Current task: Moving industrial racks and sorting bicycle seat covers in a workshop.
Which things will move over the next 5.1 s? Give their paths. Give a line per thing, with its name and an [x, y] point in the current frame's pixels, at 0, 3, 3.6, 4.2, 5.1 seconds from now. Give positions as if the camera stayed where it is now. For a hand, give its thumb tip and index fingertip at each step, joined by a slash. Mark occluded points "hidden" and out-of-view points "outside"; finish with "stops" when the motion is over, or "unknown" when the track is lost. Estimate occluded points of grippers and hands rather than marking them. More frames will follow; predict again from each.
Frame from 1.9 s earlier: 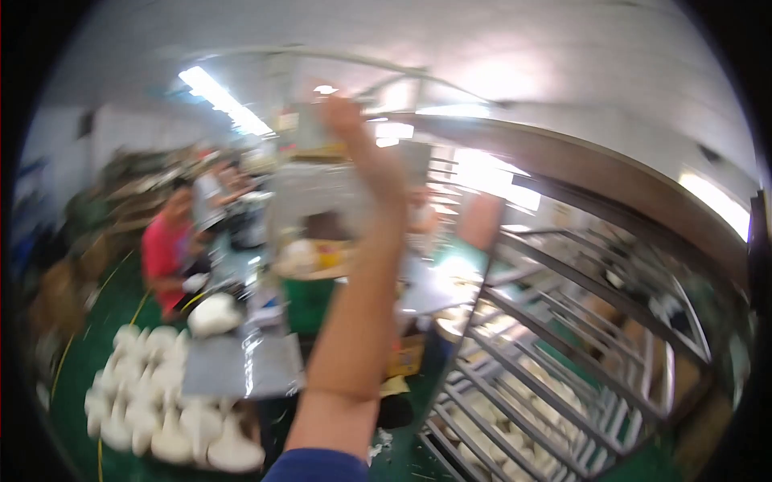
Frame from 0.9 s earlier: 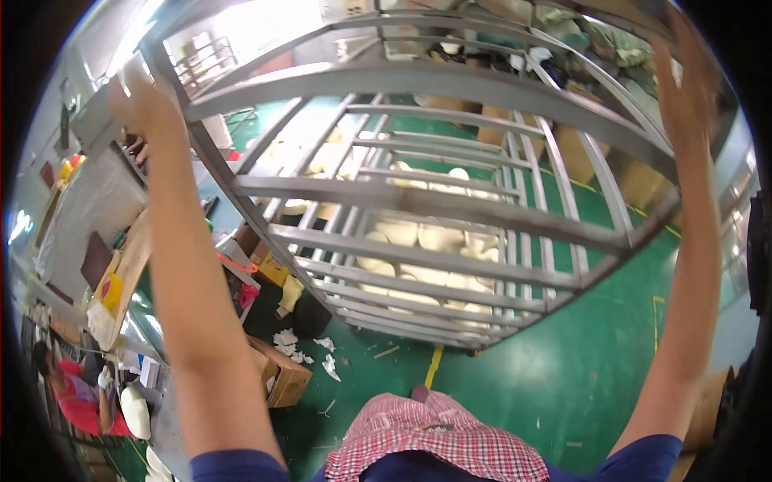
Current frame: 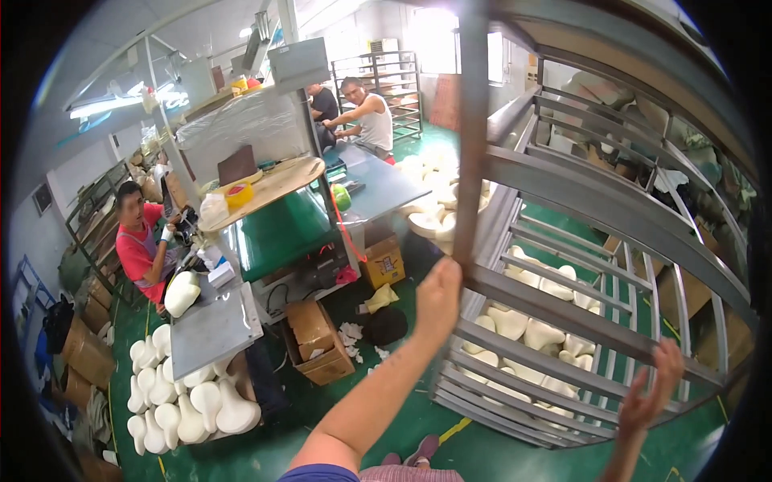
grey metal wheeled rack: [573, 259] hidden [606, 430] stops
board loaded with white foam saddles: [531, 337] [531, 337] [550, 389] [556, 392] [547, 395]
white foam bicycle saddle: hidden [600, 405] [600, 405] [600, 405] [613, 425]
left hand: [452, 266]/[459, 264] [485, 443]/[488, 442] [516, 430]/[521, 426] [512, 429]/[515, 427] [512, 436]/[514, 435]

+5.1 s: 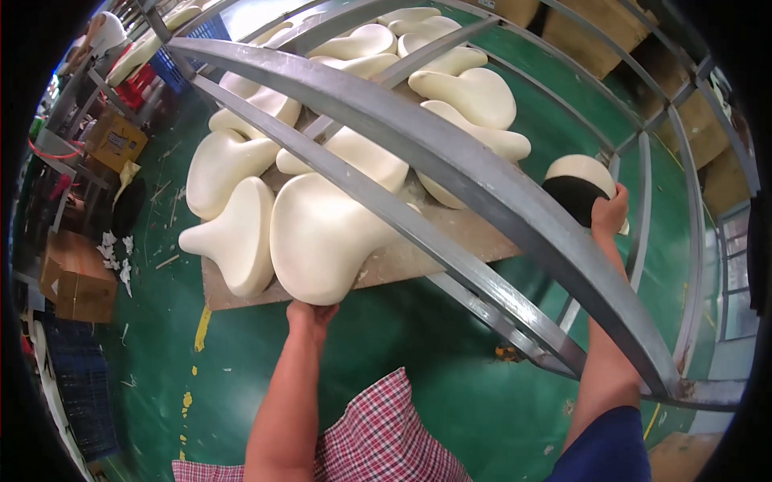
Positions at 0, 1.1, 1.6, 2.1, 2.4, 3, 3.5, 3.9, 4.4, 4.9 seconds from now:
board loaded with white foam saddles: [350, 163] [370, 162] [348, 152] [338, 138] [328, 169] [302, 215] [275, 228] [229, 294] [225, 359] [201, 371]
white foam bicycle saddle: [579, 190] [549, 225] [515, 241] [510, 229] [462, 287] [323, 400] [305, 384] [239, 466] outside outside
left hand: [310, 286]/[321, 282] [473, 239]/[481, 227] [431, 266]/[429, 271] [370, 272]/[379, 270] [310, 307]/[317, 305] [238, 367]/[253, 361] [239, 383]/[249, 382] [203, 441]/[213, 440] outside outside
right hand: [609, 197]/[616, 185] [579, 205]/[567, 205] [585, 230]/[564, 234] [538, 228]/[525, 232] [543, 232]/[549, 236] [460, 344]/[456, 338] [420, 312]/[416, 294] [423, 349]/[406, 337] [340, 382]/[337, 370] [272, 410]/[275, 410]

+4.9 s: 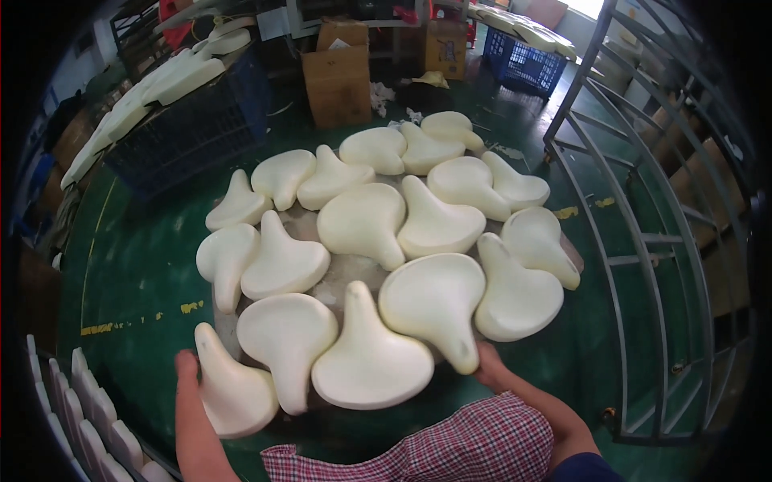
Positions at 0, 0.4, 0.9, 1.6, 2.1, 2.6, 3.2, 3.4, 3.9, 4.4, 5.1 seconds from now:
grey metal wheeled rack: [657, 235] [657, 235] [692, 207] [686, 179] [679, 201] stops
board loaded with white foam saddles: [374, 253] [379, 237] [361, 233] stops
white foam bicycle saddle: [233, 392] [206, 353] [203, 362] stops
black seat cover: [425, 98] [425, 98] [425, 98] [425, 98] [425, 98] [431, 98] [465, 19] outside hidden hidden outside
left hand: [191, 354]/[193, 355] [208, 397]/[198, 390] [290, 415]/[281, 406] outside [520, 220]/[517, 246] [542, 209]/[542, 224] [448, 60]/[462, 71] outside/[450, 0] unknown
right hand: [464, 341]/[457, 342] [436, 361]/[438, 366] [663, 275]/[671, 240] [672, 273]/[670, 266] [484, 117]/[480, 114] [422, 124]/[418, 122] [497, 19]/[488, 22] outside unknown

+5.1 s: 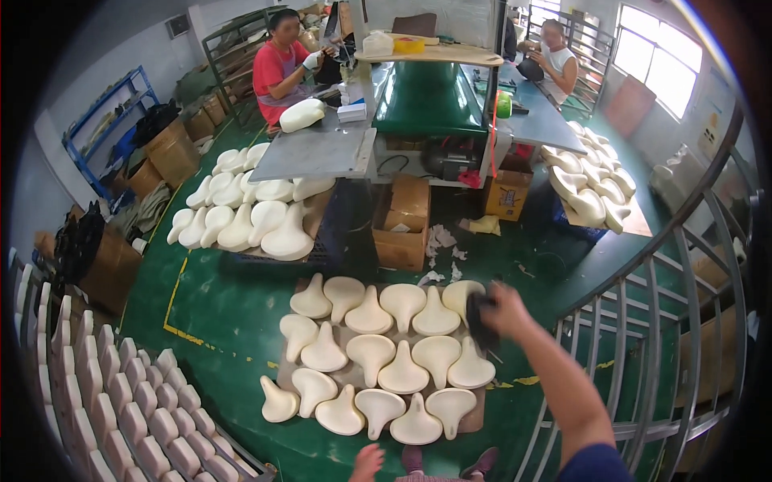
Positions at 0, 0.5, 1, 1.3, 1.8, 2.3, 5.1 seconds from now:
left hand: [383, 450]/[381, 444] [381, 434]/[380, 432] unknown
right hand: [486, 316]/[494, 298] [586, 409]/[596, 392] unknown

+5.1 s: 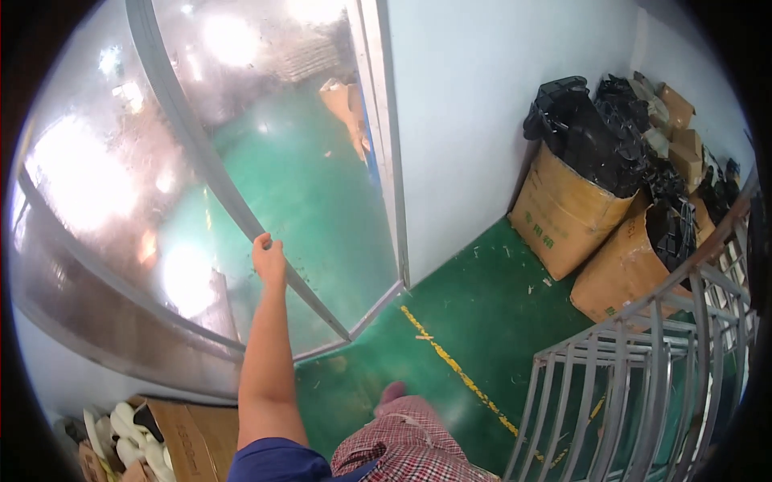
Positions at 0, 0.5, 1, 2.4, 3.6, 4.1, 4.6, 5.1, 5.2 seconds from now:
grey metal wheeled rack: [639, 386] [639, 386] [639, 386] hidden hidden hidden outside [612, 421] [618, 430]
clear plastic door curtain panel: [283, 157] [283, 157] [283, 157] [283, 157] [283, 157] [73, 259] outside [348, 34] [369, 36]
clear plastic door curtain panel: [127, 205] [163, 170] [167, 173] hidden [47, 336] stops
left hand: [276, 244]/[267, 236] [242, 192]/[236, 191] [161, 163]/[156, 160] [124, 255]/[107, 254] [208, 241]/[210, 250] [124, 270]/[113, 287] [171, 221]/[155, 165] outside outside

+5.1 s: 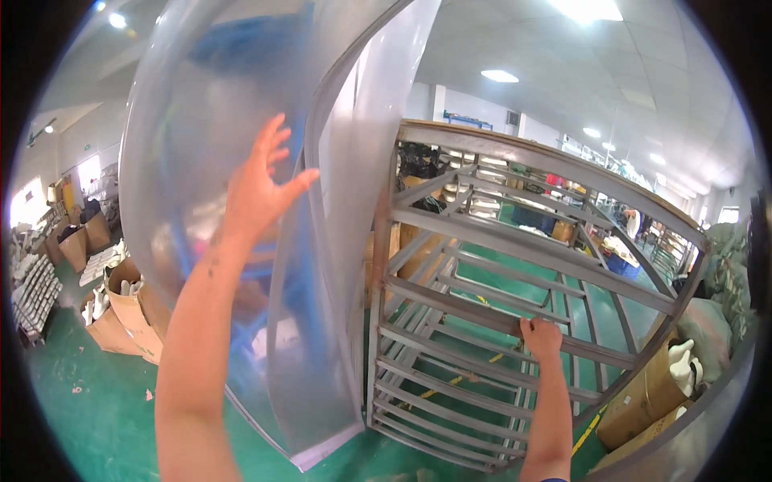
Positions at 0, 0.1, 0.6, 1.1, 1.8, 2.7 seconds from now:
grey metal wheeled rack: [513, 301] [515, 293] [502, 286] [495, 258] [497, 260] [497, 240]
clear plastic door curtain panel: [241, 241] [248, 238] [303, 178] [392, 139] [403, 138] [403, 138]
clear plastic door curtain panel: [706, 404] [706, 404] [706, 404] [618, 304] [612, 382] [600, 347]
left hand: [314, 173]/[278, 117] [319, 139]/[291, 91] [353, 77]/[352, 72] [386, 120]/[402, 122] [527, 174]/[540, 137] [420, 124]/[438, 107]
right hand: [524, 320]/[533, 329] [529, 323]/[538, 331] [544, 328]/[550, 339] [531, 321]/[540, 324] [652, 359]/[654, 365] [698, 282]/[715, 273]

